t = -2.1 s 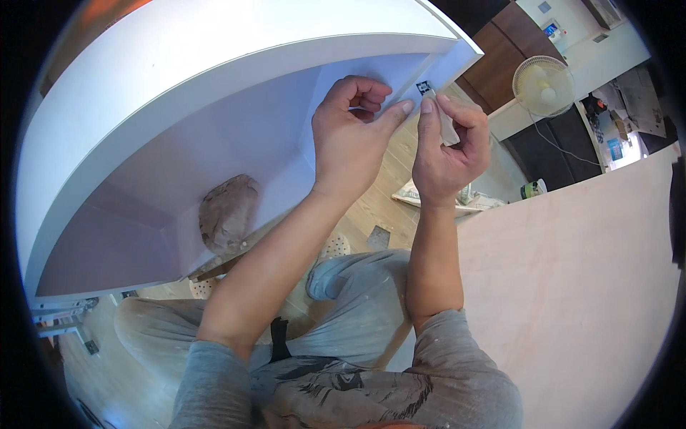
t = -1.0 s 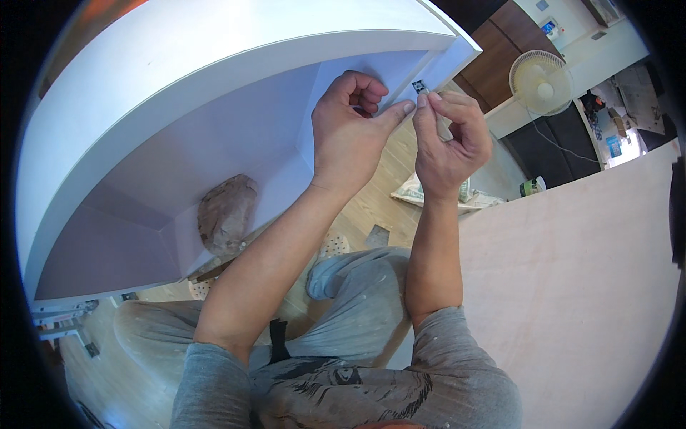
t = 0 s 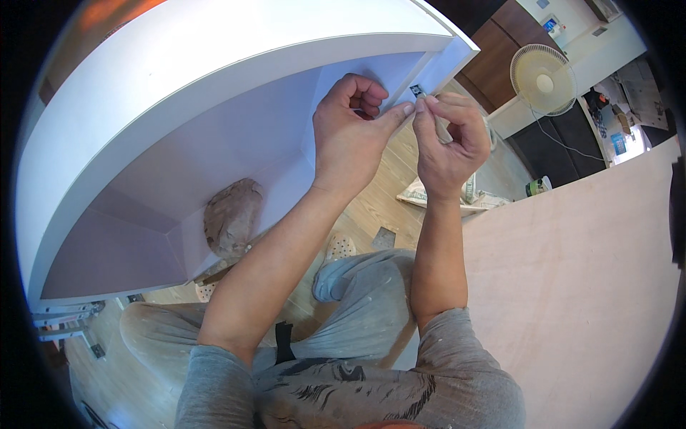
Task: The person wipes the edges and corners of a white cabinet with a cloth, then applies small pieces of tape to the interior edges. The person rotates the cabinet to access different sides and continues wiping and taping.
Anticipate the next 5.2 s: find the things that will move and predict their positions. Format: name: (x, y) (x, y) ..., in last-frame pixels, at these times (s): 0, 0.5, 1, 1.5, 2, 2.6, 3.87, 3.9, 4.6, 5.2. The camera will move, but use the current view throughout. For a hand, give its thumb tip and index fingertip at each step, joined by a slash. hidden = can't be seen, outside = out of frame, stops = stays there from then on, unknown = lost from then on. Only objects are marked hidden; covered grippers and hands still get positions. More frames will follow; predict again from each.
small scraper with cream handle: (431, 107) (429, 108) (430, 108) (432, 110) (428, 111) (427, 122) (444, 122) (444, 121) (437, 115) (429, 112)
right hand: (418, 107)/(428, 106) (417, 107)/(428, 106) (417, 105)/(429, 104) (419, 107)/(431, 104) (417, 106)/(426, 105) (416, 120)/(423, 113) (433, 114)/(445, 111) (434, 114)/(446, 112) (426, 110)/(437, 106) (419, 107)/(429, 105)

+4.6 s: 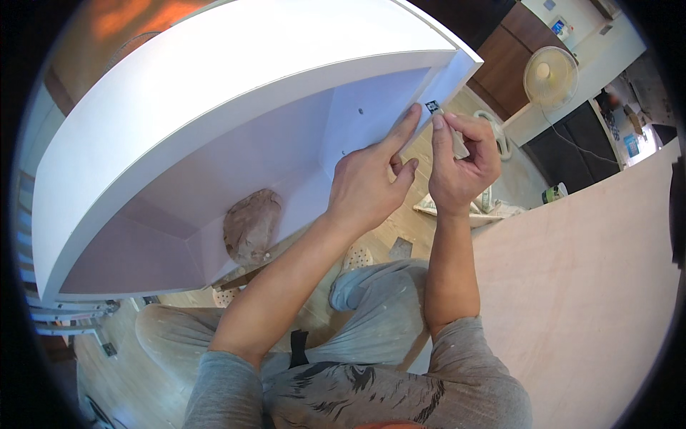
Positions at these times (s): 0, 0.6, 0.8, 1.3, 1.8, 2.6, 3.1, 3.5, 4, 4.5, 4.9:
small scraper with cream handle: (447, 127) (439, 123) (439, 124) (435, 126) (438, 123) (424, 162) (464, 145) (458, 149) (454, 150) stops
left hand: (411, 167)/(410, 108) (414, 160)/(409, 114) (412, 160)/(407, 112) (412, 161)/(409, 111) (411, 157)/(409, 108) (397, 168)/(388, 152) (416, 99)/(391, 89) (401, 124)/(389, 113) (405, 112)/(385, 108) (398, 127)/(420, 86) (371, 186)/(374, 138)
right hand: (437, 121)/(446, 118) (429, 119)/(439, 117) (429, 119)/(439, 116) (427, 122)/(435, 120) (428, 118)/(437, 115) (415, 153)/(418, 148) (453, 133)/(463, 134) (448, 138)/(458, 137) (444, 140)/(454, 140) stops

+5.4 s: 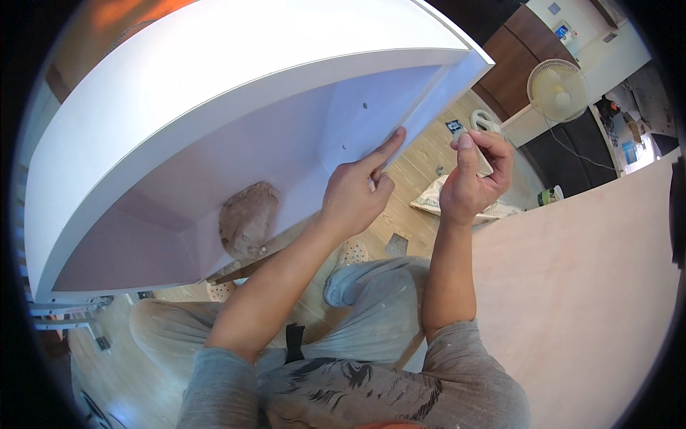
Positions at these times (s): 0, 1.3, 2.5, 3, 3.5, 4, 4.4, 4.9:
small scraper with cream handle: (469, 149) (434, 150) (405, 162) (407, 163) (407, 164) (406, 164) stops
left hand: (385, 175)/(395, 124) (390, 191)/(387, 145) (319, 231)/(312, 236) stops
right hand: (463, 138)/(473, 138) (429, 148)/(442, 145) (398, 157)/(404, 160) (399, 157)/(405, 162) (397, 158)/(402, 163) stops

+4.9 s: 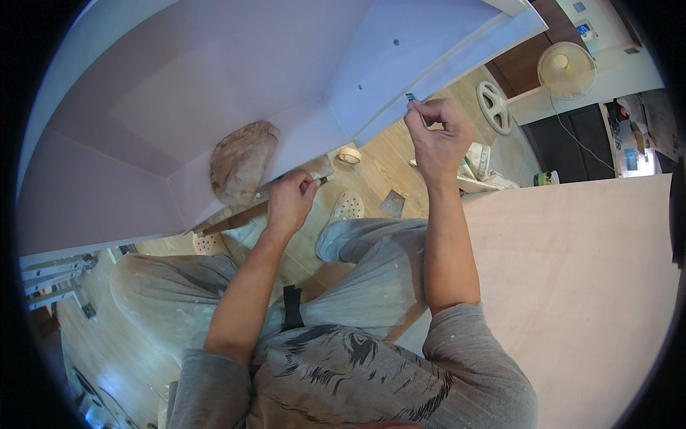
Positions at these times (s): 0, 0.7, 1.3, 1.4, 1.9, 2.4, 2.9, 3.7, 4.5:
small scraper with cream handle: (420, 113) (425, 113) (416, 116) (419, 116) (470, 123) (464, 118) (456, 115) (458, 118) (340, 164)
stained gray-brown cloth: (243, 162) (243, 162) (243, 162) (243, 162) (243, 162) (243, 162) (243, 162) (243, 162) (250, 150)
left hand: (317, 183)/(309, 185) (318, 183)/(310, 187) (317, 184)/(309, 186) (317, 184)/(309, 186) (379, 119)/(351, 122) (385, 112)/(373, 109) (417, 72)/(396, 61) (419, 70)/(405, 72) (251, 159)/(244, 146)
right hand: (411, 108)/(418, 110) (415, 107)/(421, 109) (409, 110)/(414, 112) (410, 110)/(416, 112) (468, 113)/(476, 114) (460, 109)/(470, 109) (450, 109)/(460, 109) (453, 110)/(463, 111) (341, 152)/(336, 145)

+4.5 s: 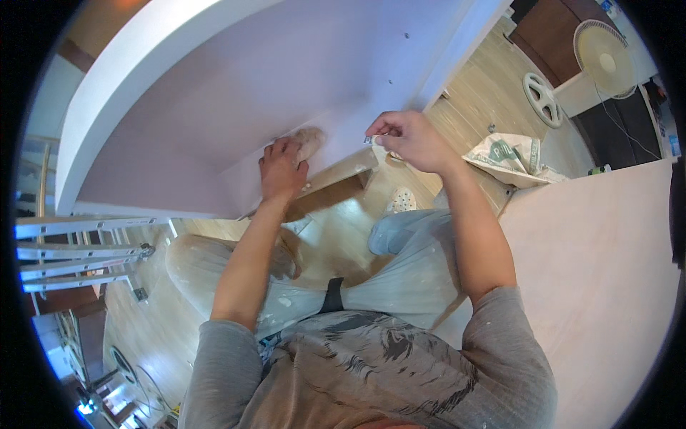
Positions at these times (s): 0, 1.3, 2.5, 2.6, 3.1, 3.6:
small scraper with cream handle: (377, 150) (302, 145) stops
stained gray-brown cloth: (300, 145) (416, 131) (221, 272) (222, 290) (265, 253) (416, 127)
left hand: (302, 153)/(295, 142) (100, 25)/(120, 23) (237, 245)/(233, 236) (209, 240)/(207, 234) (247, 217)/(245, 212) (47, 159)/(56, 110)
right hand: (379, 140)/(374, 135) (452, 87)/(447, 80) (230, 276)/(219, 203) (235, 295)/(211, 212) (277, 233)/(271, 209) (435, 106)/(444, 94)

